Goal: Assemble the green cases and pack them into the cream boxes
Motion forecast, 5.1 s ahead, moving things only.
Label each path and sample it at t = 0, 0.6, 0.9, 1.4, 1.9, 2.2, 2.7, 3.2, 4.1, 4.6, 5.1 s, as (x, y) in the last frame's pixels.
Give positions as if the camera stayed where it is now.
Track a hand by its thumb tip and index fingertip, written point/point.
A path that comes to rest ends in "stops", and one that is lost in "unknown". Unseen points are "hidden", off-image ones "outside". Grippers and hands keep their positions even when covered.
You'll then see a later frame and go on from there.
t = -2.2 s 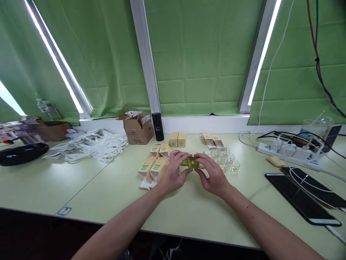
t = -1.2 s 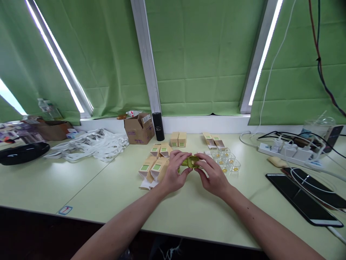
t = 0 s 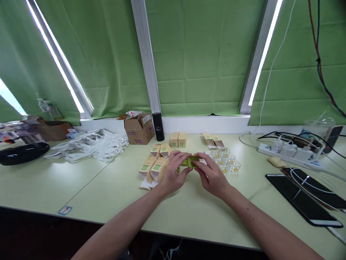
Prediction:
green case base: (193, 161) (190, 159) (191, 164) (193, 163) (193, 165) (190, 162) (186, 156) (186, 156) (184, 155) (186, 155) (188, 159)
white rounded insert: (203, 163) (203, 163) (203, 163) (203, 163) (203, 163) (203, 163) (203, 163) (202, 162) (202, 156) (202, 158) (199, 159)
left hand: (191, 167)/(192, 156) (188, 160)/(185, 163) (189, 159)/(185, 167) (186, 162)/(186, 160) (190, 169)/(196, 161) (192, 168)/(192, 158) (190, 162)/(186, 150) (189, 163)/(186, 151) (186, 158)/(182, 151) (184, 154)/(186, 151) (188, 157)/(188, 155)
right hand: (199, 168)/(190, 161) (199, 169)/(193, 158) (198, 169)/(192, 158) (197, 166)/(195, 158) (194, 167)/(195, 157) (201, 161)/(200, 155) (209, 164)/(203, 159) (206, 166)/(203, 163) (204, 157)/(201, 155) (202, 161)/(201, 154) (198, 160)/(198, 156)

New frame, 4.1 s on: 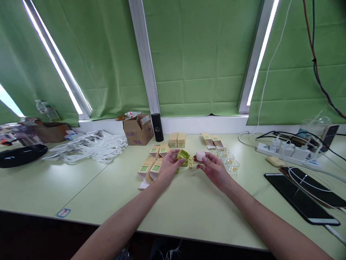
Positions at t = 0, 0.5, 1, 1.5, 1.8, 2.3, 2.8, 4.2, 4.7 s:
green case base: (183, 155) (184, 156) (187, 160) (188, 163) (189, 163) (190, 164) (190, 164) (190, 156) (189, 162)
white rounded insert: (200, 156) (200, 158) (197, 159) (195, 162) (194, 163) (195, 165) (195, 164) (191, 160) (194, 164)
left hand: (185, 159)/(180, 152) (183, 155)/(185, 151) (186, 158)/(187, 155) (190, 162)/(188, 159) (190, 162)/(188, 159) (192, 164)/(189, 160) (194, 165)/(188, 165) (189, 163)/(188, 151) (192, 165)/(194, 156)
right hand: (203, 158)/(200, 155) (201, 161)/(200, 155) (197, 161)/(197, 157) (194, 162)/(192, 159) (194, 161)/(192, 159) (194, 163)/(191, 162) (194, 163)/(192, 162) (193, 164)/(195, 160) (195, 168)/(189, 160)

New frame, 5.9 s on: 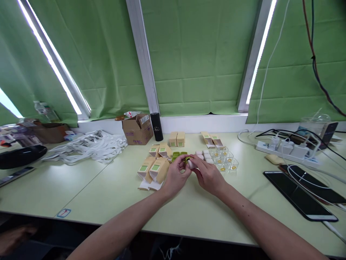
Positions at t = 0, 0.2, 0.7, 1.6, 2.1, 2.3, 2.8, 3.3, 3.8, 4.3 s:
green case base: (188, 161) (188, 161) (187, 162) (188, 161) (188, 160) (188, 160) (191, 164) (191, 159) (195, 154) (184, 150)
white rounded insert: (191, 164) (191, 164) (190, 165) (191, 164) (190, 163) (191, 163) (190, 160) (194, 156) (190, 154) (186, 151)
left hand: (190, 166)/(190, 157) (191, 166)/(190, 157) (190, 168)/(189, 158) (195, 165)/(191, 153) (193, 165)/(192, 155) (193, 164)/(192, 154) (187, 159)/(191, 155) (186, 165)/(199, 158) (197, 161)/(198, 148) (179, 147)/(185, 151)
right hand: (197, 168)/(189, 158) (197, 168)/(189, 159) (197, 168)/(189, 159) (195, 167)/(189, 155) (195, 167)/(189, 155) (195, 167)/(189, 155) (194, 165)/(194, 156) (196, 160)/(198, 156) (202, 158)/(199, 153) (215, 148)/(212, 145)

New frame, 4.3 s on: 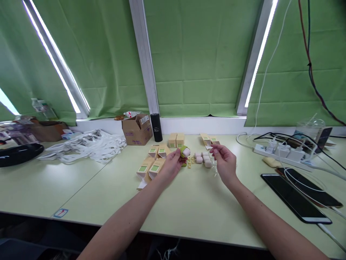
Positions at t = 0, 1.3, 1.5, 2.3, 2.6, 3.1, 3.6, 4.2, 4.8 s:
green case base: (184, 151) (178, 150) (178, 150) (178, 150) (178, 149) (182, 151) (187, 154) (190, 156) (191, 157)
white rounded insert: (187, 152) (179, 151) (179, 151) (179, 150) (181, 149) (185, 153) (189, 157) (192, 160) hidden
clear plastic cover: hidden (193, 155) (196, 158) (191, 163) stops
left hand: (180, 148)/(185, 153) (172, 145)/(179, 150) (172, 146)/(179, 150) (172, 146)/(177, 151) (173, 147)/(177, 152) (178, 150)/(181, 157) (184, 152)/(187, 159) (188, 155)/(191, 158) (189, 156)/(192, 157)
right hand: (215, 150)/(212, 147) (195, 156)/(197, 156) (198, 156)/(198, 153) (192, 168)/(187, 160) (191, 167)/(189, 157) (196, 157)/(192, 158) (195, 159)/(193, 156) stops

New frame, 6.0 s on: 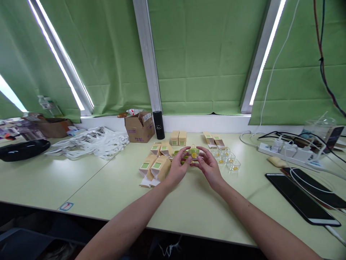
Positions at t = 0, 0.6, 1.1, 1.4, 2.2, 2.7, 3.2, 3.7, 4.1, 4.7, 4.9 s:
green case base: (194, 152) (194, 151) (193, 151) (193, 152) (201, 148) (195, 150) (192, 154) (191, 158) (195, 168) stops
clear plastic cover: (194, 156) (195, 155) (194, 154) (195, 154) (203, 153) (196, 154) (195, 154) (195, 159) (195, 174) (195, 175) (195, 177)
left hand: (194, 157)/(191, 148) (194, 157)/(192, 148) (194, 160)/(190, 148) (191, 160)/(188, 149) (186, 157)/(187, 149) (192, 154)/(187, 148) (196, 160)/(190, 149) (194, 165)/(194, 155) (197, 176)/(196, 166) (199, 177)/(196, 168) (195, 165)/(194, 163)
right hand: (198, 156)/(198, 148) (198, 156)/(197, 148) (199, 155)/(199, 150) (193, 160)/(198, 152) (209, 151)/(204, 152) (197, 158)/(202, 148) (198, 161)/(201, 149) (211, 154)/(212, 146) (220, 144)/(217, 141) (209, 147)/(207, 147) (209, 146)/(207, 146)

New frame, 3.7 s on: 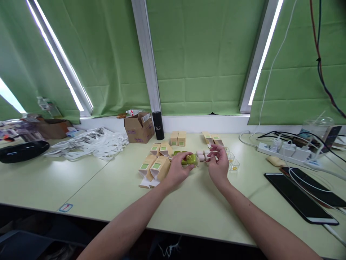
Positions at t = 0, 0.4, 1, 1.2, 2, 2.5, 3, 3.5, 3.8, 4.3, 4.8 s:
green case base: (190, 158) (194, 169) (193, 171) (194, 171) (194, 171) (194, 171) (194, 171) (194, 171) (194, 171) hidden hidden
clear plastic cover: (194, 160) (194, 174) (194, 176) stops
cream box with green label: (208, 139) (208, 139) (206, 137) (206, 137) (189, 136) (182, 141) (197, 157) (198, 162) (198, 153) (195, 147) (197, 146)
left hand: (193, 166)/(193, 156) (197, 176)/(195, 166) (198, 177)/(196, 168) (194, 166)/(193, 164) (184, 148)/(185, 148) (187, 151)/(186, 144) (188, 162)/(194, 160) (191, 164)/(194, 152) (194, 164)/(187, 145) (194, 157)/(185, 147) (196, 164)/(195, 153)
right hand: (210, 154)/(212, 147) (219, 144)/(216, 142) (209, 147)/(206, 147) (208, 146)/(206, 146) (199, 161)/(190, 148) (200, 169)/(193, 162) (208, 163)/(201, 151) (206, 166)/(201, 150) (203, 164)/(203, 149) (201, 163)/(200, 152) (205, 158)/(202, 149)

